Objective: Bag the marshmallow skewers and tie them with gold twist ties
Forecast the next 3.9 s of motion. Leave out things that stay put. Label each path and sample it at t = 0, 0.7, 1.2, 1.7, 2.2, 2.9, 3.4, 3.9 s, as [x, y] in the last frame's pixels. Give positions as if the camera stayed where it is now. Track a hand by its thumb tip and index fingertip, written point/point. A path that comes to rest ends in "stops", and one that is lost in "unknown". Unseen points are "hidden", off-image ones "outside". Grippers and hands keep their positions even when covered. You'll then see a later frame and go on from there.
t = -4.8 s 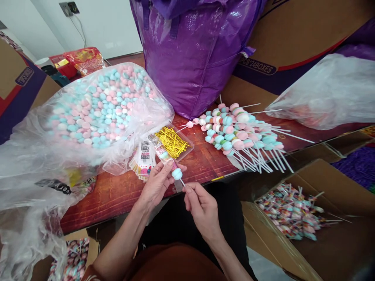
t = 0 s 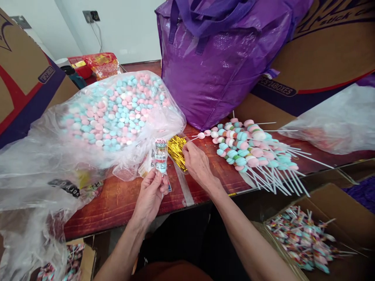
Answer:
marshmallow skewer: [161, 158] [182, 158] [186, 162] [192, 163] [185, 161] [168, 213] [186, 181] [374, 254]
clear printed candy bag: [161, 156] [182, 155] [187, 158] [193, 160] [186, 158] [167, 217] [186, 178] outside
gold twist tie: hidden [177, 176] [179, 179] [182, 182] [186, 182] [184, 180] hidden hidden
left hand: [165, 173]/[162, 175] [180, 180]/[172, 176] [181, 175]/[175, 180] [182, 178]/[184, 182] [186, 178]/[178, 182] [163, 176]/[179, 188] [187, 194]/[186, 192] [154, 170]/[156, 173]
right hand: [187, 151]/[182, 152] [183, 177]/[184, 180] [184, 177]/[184, 182] [186, 182]/[190, 187] [193, 186]/[185, 183] [187, 185]/[183, 190] [186, 211]/[180, 218] [317, 219]/[313, 221]

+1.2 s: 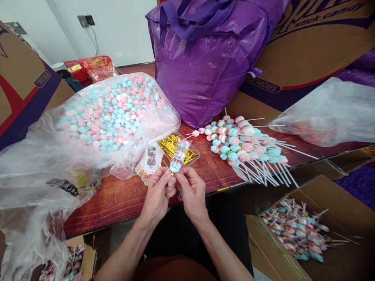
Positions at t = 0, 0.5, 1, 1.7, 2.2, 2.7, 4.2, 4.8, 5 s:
marshmallow skewer: [179, 158] [184, 159] [178, 157] [161, 204] [179, 176] [350, 234] hidden hidden hidden
clear printed candy bag: [180, 155] [185, 156] [179, 154] [159, 208] [179, 173] [352, 234] hidden hidden hidden
clear printed candy bag: hidden hidden hidden hidden hidden [152, 164] [163, 168] [163, 163] [160, 164]
left hand: [174, 170]/[169, 176] [175, 173]/[178, 177] [179, 173]/[172, 177] [155, 170]/[172, 182] [180, 187]/[179, 186] [150, 168]/[152, 171] [154, 158]/[151, 164] [150, 153]/[151, 159] [145, 156]/[147, 158]
right hand: [177, 172]/[177, 177] [179, 177]/[182, 182] [186, 180]/[179, 178] [179, 178]/[176, 184] [179, 203]/[174, 210] [300, 206]/[298, 209] [194, 148]/[192, 161] [244, 135]/[242, 136] [244, 133]/[243, 136]

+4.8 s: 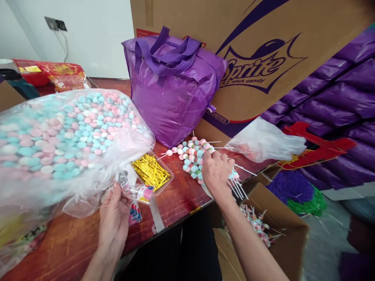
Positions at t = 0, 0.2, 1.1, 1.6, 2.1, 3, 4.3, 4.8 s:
marshmallow skewer: hidden hidden hidden [172, 193] [159, 207] [139, 197] [130, 179] [157, 184]
clear printed candy bag: [135, 191] [131, 191] [136, 194] [132, 189] [134, 195] [135, 194] [130, 176] [158, 182]
left hand: [120, 181]/[122, 187] [114, 183]/[117, 185] [121, 181]/[122, 186] [116, 180]/[120, 183] [119, 183]/[124, 192] [147, 200]/[147, 197] [131, 193]/[131, 201] unknown
right hand: [208, 157]/[207, 158] [207, 156]/[207, 158] [217, 161]/[217, 163] [197, 211]/[194, 209] [188, 223]/[184, 221] [161, 221]/[157, 232] [168, 167]/[165, 170] [149, 204]/[153, 208]

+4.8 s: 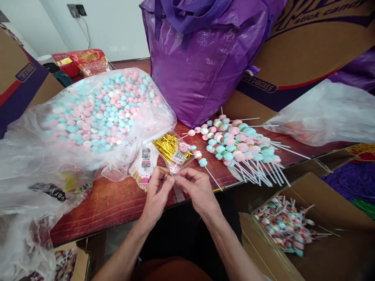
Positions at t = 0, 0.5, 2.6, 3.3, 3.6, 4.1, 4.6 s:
gold twist tie: [168, 173] [170, 185] hidden hidden hidden hidden hidden
clear printed candy bag: hidden hidden [149, 167] [165, 179] [172, 174] [169, 164] [167, 166]
right hand: [171, 176]/[175, 180] [174, 181]/[174, 182] [289, 206]/[280, 207] [185, 176]/[182, 186] [193, 171]/[196, 188] [229, 146]/[229, 147] [208, 154]/[209, 156]

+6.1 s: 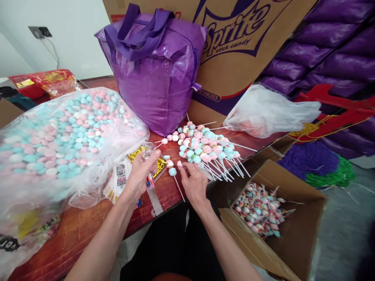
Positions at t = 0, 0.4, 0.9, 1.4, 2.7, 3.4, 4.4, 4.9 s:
marshmallow skewer: [170, 165] [172, 165] [172, 163] [172, 163] [175, 163] [175, 163] [172, 178] [167, 185]
clear printed candy bag: [149, 160] [161, 157] hidden hidden [151, 158] [150, 184] [141, 172] [142, 175]
left hand: [165, 152]/[154, 159] [178, 158]/[171, 161] [166, 150]/[168, 149] [165, 152]/[168, 155] [140, 145]/[155, 144] [141, 178]/[141, 176] [130, 166]/[135, 169] [129, 164]/[130, 167]
right hand: [181, 165]/[180, 166] [180, 171]/[178, 166] [184, 178]/[179, 180] [183, 178]/[179, 181] [160, 171]/[156, 171] [167, 178]/[167, 195] [195, 194]/[191, 195] [191, 195]/[189, 201]

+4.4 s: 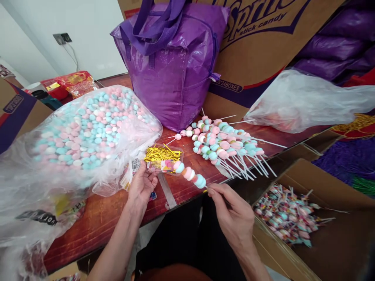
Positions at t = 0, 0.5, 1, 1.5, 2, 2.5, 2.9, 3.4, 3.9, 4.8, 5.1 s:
marshmallow skewer: [186, 173] [181, 180] [181, 183] [180, 178] [174, 183] [169, 179] [167, 180] [164, 175] [161, 174] [158, 177] [158, 174]
left hand: [144, 160]/[149, 163] [144, 158]/[144, 161] [143, 158]/[145, 163] [142, 158]/[143, 163] [142, 159]/[145, 161] [141, 159]/[147, 161] [152, 163]/[154, 165] [158, 167]/[163, 169] [157, 167]/[164, 173] [158, 165]/[162, 169] [167, 172]/[169, 175]
right hand: [212, 190]/[206, 191] [207, 191]/[204, 197] [206, 191]/[205, 203] [205, 192]/[201, 195] [199, 190]/[197, 195] [190, 191]/[188, 198] [188, 190]/[187, 199] [183, 190]/[180, 196] [178, 188]/[175, 195] [169, 188]/[170, 198] [168, 185]/[169, 194]

